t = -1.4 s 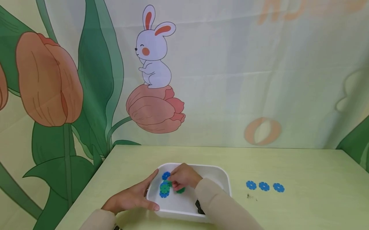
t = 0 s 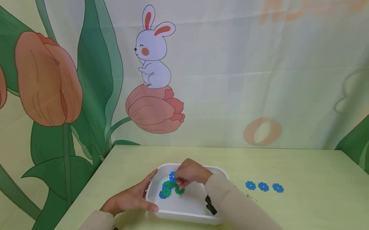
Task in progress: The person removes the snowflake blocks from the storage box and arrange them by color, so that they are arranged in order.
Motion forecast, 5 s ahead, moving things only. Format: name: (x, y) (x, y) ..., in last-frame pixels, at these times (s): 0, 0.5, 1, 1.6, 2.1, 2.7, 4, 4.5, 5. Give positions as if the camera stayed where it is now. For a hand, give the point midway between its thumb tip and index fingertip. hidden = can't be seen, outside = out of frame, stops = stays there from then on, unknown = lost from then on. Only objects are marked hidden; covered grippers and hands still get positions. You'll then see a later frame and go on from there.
blue snowflake block: (173, 176) (185, 173) (195, 170) (208, 167) (221, 169) (236, 170) (276, 171) (283, 175) (291, 179)
right hand: (176, 175) (187, 168) (196, 165) (209, 162) (220, 163) (234, 163) (271, 165) (278, 169) (286, 173)

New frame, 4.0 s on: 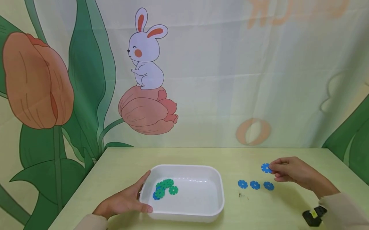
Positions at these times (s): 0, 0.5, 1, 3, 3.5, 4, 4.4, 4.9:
blue snowflake block: (266, 168) (273, 172) (280, 176) hidden (283, 187) stops
right hand: (262, 163) (269, 167) (276, 170) unknown

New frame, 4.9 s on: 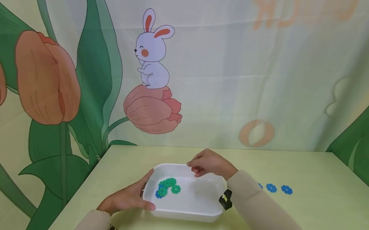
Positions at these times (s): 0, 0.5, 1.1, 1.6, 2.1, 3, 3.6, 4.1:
blue snowflake block: (161, 187) (161, 187) (161, 187) (161, 187) (161, 187) (166, 191) (167, 187) (174, 177)
green snowflake block: (163, 192) (163, 192) (163, 192) (161, 193) (163, 199) (164, 203) stops
right hand: (189, 163) (175, 169) (169, 176) (165, 185) (164, 185) (167, 184) (169, 178) (177, 172)

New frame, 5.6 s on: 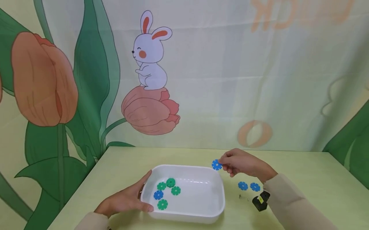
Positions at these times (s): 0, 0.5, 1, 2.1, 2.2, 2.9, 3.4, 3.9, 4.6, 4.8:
blue snowflake block: (217, 165) (232, 165) (249, 163) (280, 167) (281, 168) (294, 181) (298, 189) stops
right hand: (217, 159) (231, 160) (246, 158) (274, 163) (276, 165) (289, 177) (292, 184) stops

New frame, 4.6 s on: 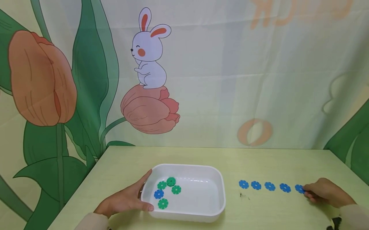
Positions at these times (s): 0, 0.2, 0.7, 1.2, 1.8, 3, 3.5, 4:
right hand: (294, 185) (294, 184) (294, 178) (265, 164) (230, 156) (181, 166) (171, 171) (169, 179)

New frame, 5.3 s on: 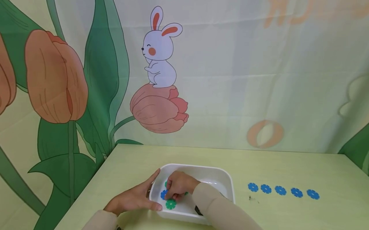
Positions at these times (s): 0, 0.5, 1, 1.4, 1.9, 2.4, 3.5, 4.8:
blue snowflake block: (165, 195) (168, 192) (176, 179) (186, 173) (201, 168) (217, 164) (256, 163) (311, 180)
right hand: (169, 189) (172, 185) (179, 175) (189, 169) (203, 165) (219, 161) (253, 160) (304, 175)

